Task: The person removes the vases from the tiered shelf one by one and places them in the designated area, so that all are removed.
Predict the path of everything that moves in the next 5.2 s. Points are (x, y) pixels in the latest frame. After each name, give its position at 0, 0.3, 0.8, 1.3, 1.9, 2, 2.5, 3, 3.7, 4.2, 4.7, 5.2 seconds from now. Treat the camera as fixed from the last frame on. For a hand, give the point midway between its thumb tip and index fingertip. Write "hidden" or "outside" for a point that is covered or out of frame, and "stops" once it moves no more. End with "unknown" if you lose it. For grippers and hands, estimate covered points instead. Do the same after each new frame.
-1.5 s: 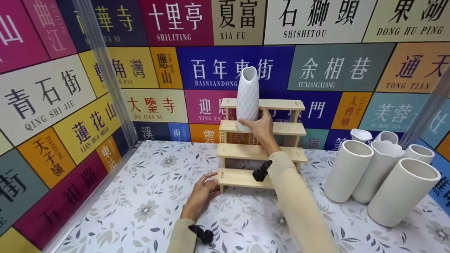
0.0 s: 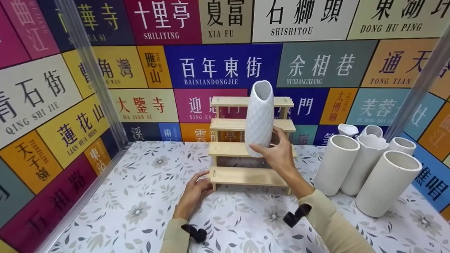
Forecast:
white diamond-textured vase: (259, 119) (270, 130) (290, 143) (310, 156) (335, 169) (341, 173) (353, 184) (355, 190) (359, 190) (358, 188) (358, 186) (356, 184)
right hand: (263, 132) (274, 142) (291, 155) (311, 168) (337, 182) (341, 185) (356, 194) (358, 198) (364, 195) (364, 195) (364, 195) (364, 192)

